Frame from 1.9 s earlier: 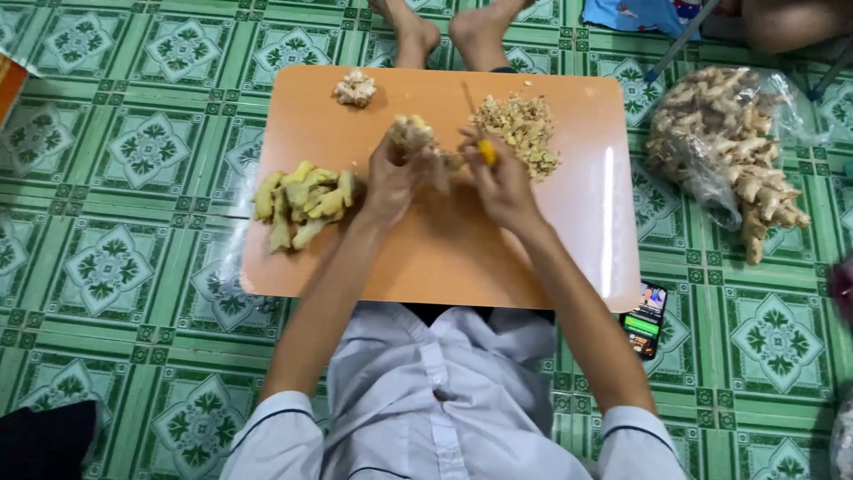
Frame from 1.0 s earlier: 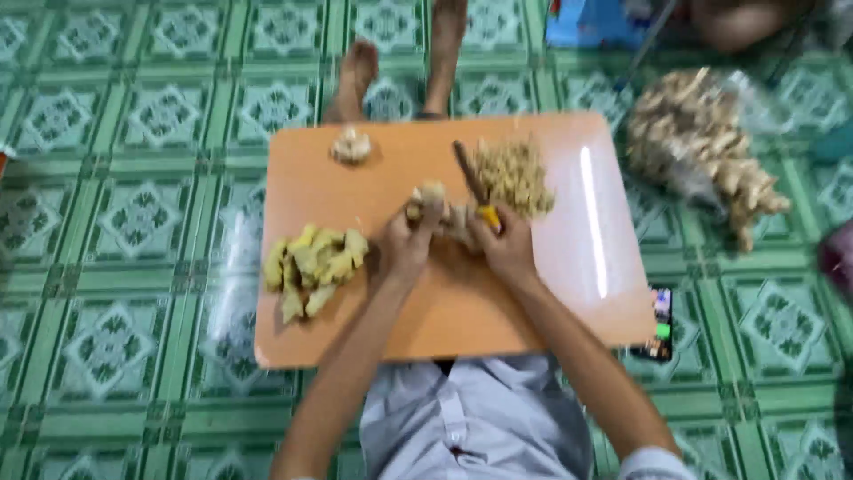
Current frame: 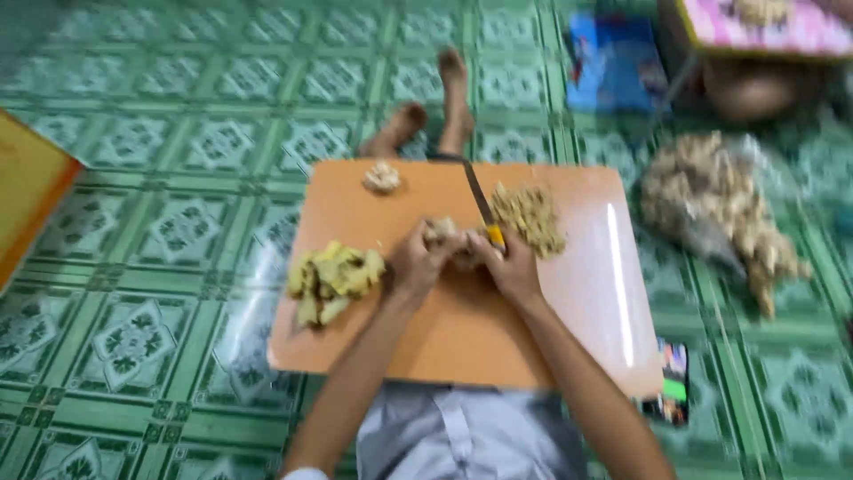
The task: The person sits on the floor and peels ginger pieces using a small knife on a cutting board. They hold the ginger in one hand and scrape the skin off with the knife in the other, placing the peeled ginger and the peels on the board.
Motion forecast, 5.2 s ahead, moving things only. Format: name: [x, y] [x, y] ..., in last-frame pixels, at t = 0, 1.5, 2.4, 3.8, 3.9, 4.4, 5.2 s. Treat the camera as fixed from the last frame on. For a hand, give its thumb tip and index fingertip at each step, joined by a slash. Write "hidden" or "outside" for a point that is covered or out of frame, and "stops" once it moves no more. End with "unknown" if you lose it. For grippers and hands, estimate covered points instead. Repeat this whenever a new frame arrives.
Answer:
small knife with yellow handle: [488, 219] [511, 221] [520, 228] [545, 221] [545, 220] [543, 220] [542, 211]
long branched ginger piece: [468, 249] [489, 256] [504, 279] [515, 266] [514, 264] [509, 246] [485, 245]
small knobby ginger chunk: [440, 233] [457, 248] hidden hidden hidden [388, 237] [388, 237]
left hand: [470, 239]/[448, 238] [433, 223]/[463, 233] [495, 283]/[497, 249] [426, 229]/[407, 216] [425, 237]/[406, 222] [517, 259]/[506, 245] [482, 237]/[481, 223]
right hand: [473, 242]/[482, 235] [519, 240]/[503, 247] [502, 246]/[506, 266] [532, 243]/[519, 255] [533, 245]/[521, 257] [528, 234]/[519, 249] [548, 226]/[531, 209]

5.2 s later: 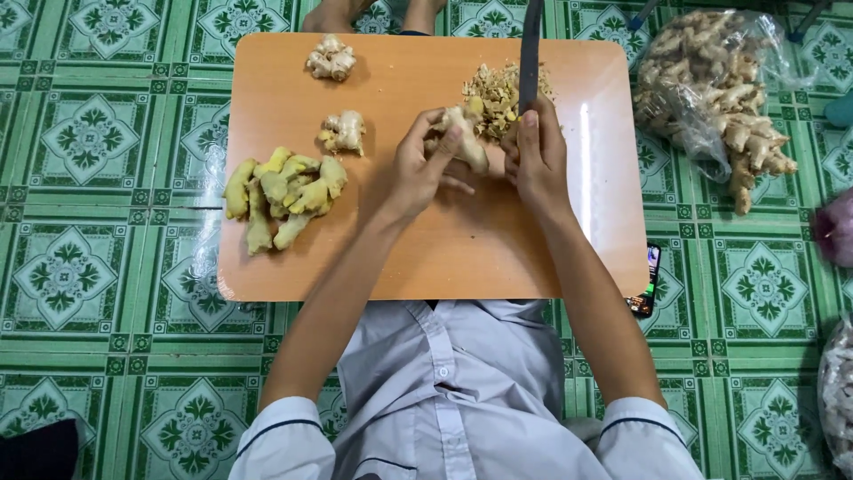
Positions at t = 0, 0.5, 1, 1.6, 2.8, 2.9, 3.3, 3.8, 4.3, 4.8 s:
small knife with yellow handle: [528, 91] [501, 112] [487, 124] [508, 119] [489, 126] [496, 118] [500, 120] [495, 125] [477, 148] [476, 162]
long branched ginger piece: [461, 137] [455, 135] [445, 135] [431, 131] [453, 141] [452, 138] [447, 138] [445, 144] [447, 155] [452, 166]
left hand: [458, 128]/[456, 110] [458, 153]/[446, 107] [452, 152]/[433, 109] [438, 129]/[418, 117] [416, 126]/[476, 147] [400, 117]/[476, 146] [396, 122]/[474, 145] [446, 143]/[457, 160] [456, 155]/[454, 130] [465, 169]/[468, 140]
right hand: [535, 110]/[515, 90] [512, 128]/[505, 83] [498, 139]/[490, 106] [513, 131]/[508, 107] [501, 137]/[494, 111] [502, 135]/[495, 110] [503, 135]/[507, 108] [504, 137]/[497, 114] [490, 148]/[484, 142] [494, 163]/[486, 171]

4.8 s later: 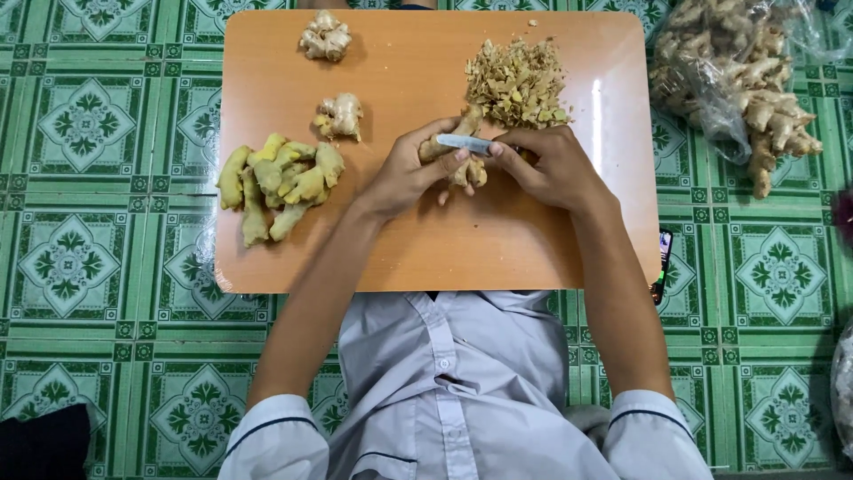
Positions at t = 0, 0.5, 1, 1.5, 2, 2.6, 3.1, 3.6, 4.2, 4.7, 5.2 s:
small knife with yellow handle: [480, 145] [469, 140] [497, 95] [472, 143] [497, 101] [487, 150] [483, 154] [495, 141] [480, 161] [577, 101] [542, 86]
long branched ginger piece: [454, 149] [446, 151] [440, 142] [444, 152] [442, 149] [453, 158] [456, 163] [454, 154] [464, 175] [443, 152] [445, 122]
left hand: [468, 153]/[472, 121] [460, 147]/[463, 137] [462, 141]/[456, 124] [467, 152]/[462, 135] [466, 152]/[456, 131] [471, 167]/[469, 139] [468, 169]/[466, 147] [471, 165]/[466, 138] [491, 179]/[483, 163] [462, 160]/[455, 140] [462, 123]/[459, 101]
right hand: [499, 146]/[490, 155] [488, 145]/[485, 150] [509, 109]/[499, 122] [490, 142]/[483, 155] [511, 111]/[500, 124] [483, 155]/[478, 106] [477, 160]/[470, 125] [492, 158]/[515, 143] [505, 153]/[510, 150] [568, 111]/[577, 124] [500, 123]/[493, 114]

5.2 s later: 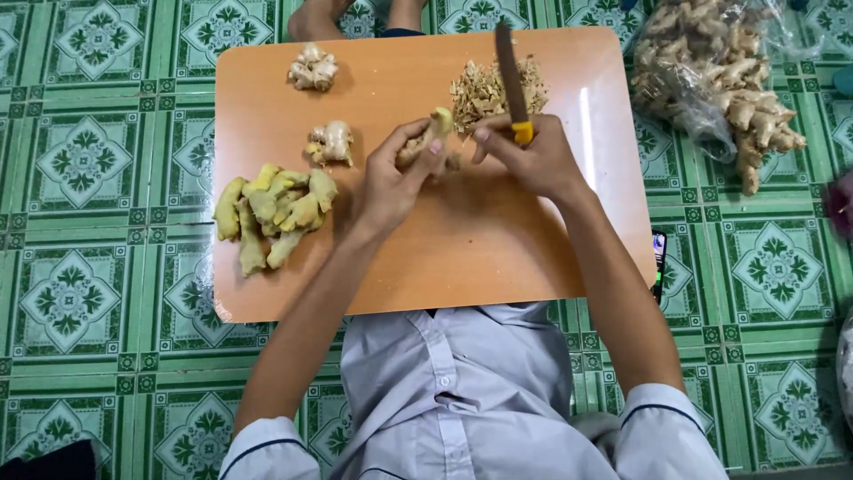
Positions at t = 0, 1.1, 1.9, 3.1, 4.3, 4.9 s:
small knife with yellow handle: [517, 104] [463, 125] [479, 110] [472, 114] [491, 101] [460, 103]
long branched ginger piece: [428, 143] [428, 134] [437, 137] [449, 149] [439, 137] [433, 133]
left hand: [444, 143]/[440, 122] [440, 145]/[434, 114] [450, 161]/[445, 124] [454, 163]/[451, 132] [445, 163]/[437, 148] [448, 167]/[440, 147]
right hand: [480, 141]/[473, 132] [480, 147]/[468, 120] [487, 130]/[480, 94] [463, 149]/[476, 105] [476, 134]/[496, 75] [454, 141]/[468, 96]

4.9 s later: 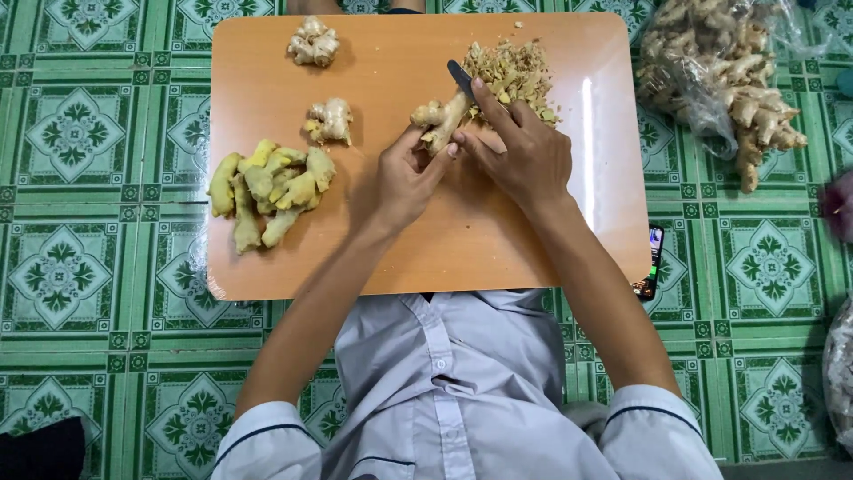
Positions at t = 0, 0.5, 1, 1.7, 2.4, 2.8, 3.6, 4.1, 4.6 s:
small knife with yellow handle: [469, 88] [517, 90] [550, 105] [521, 85] [512, 108] [505, 119] [513, 128] [518, 125] [514, 135]
left hand: [455, 155]/[448, 134] [443, 141]/[437, 126] [444, 142]/[439, 129] [456, 146]/[434, 98] [457, 160]/[443, 111] [464, 166]/[440, 106] stops
right hand: [461, 128]/[479, 81] [519, 111]/[519, 58] [569, 94]/[572, 48] [522, 137]/[520, 94] [461, 130]/[473, 88] [470, 125]/[482, 101] [498, 135]/[469, 101] [496, 138]/[471, 95] [492, 127]/[470, 99]

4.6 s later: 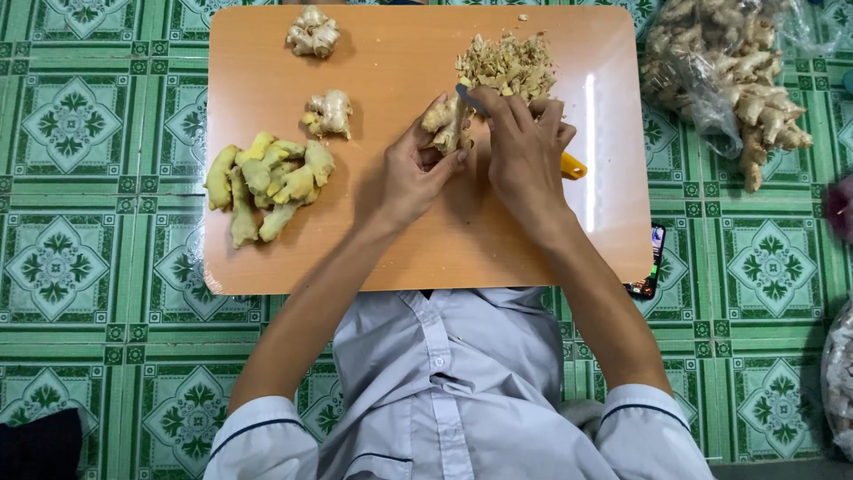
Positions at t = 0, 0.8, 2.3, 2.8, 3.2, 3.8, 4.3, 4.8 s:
small knife with yellow handle: [517, 129] [481, 108] [529, 112] stops
left hand: [467, 158]/[444, 98] [463, 156]/[440, 95] [470, 162]/[444, 97] [444, 141]/[454, 103] [446, 149]/[457, 131] [441, 143]/[454, 144] stops
right hand: [495, 121]/[472, 92] [490, 126]/[480, 88] [492, 109]/[471, 87] [454, 140]/[470, 88] [448, 151]/[464, 95] [444, 152]/[460, 94] stops

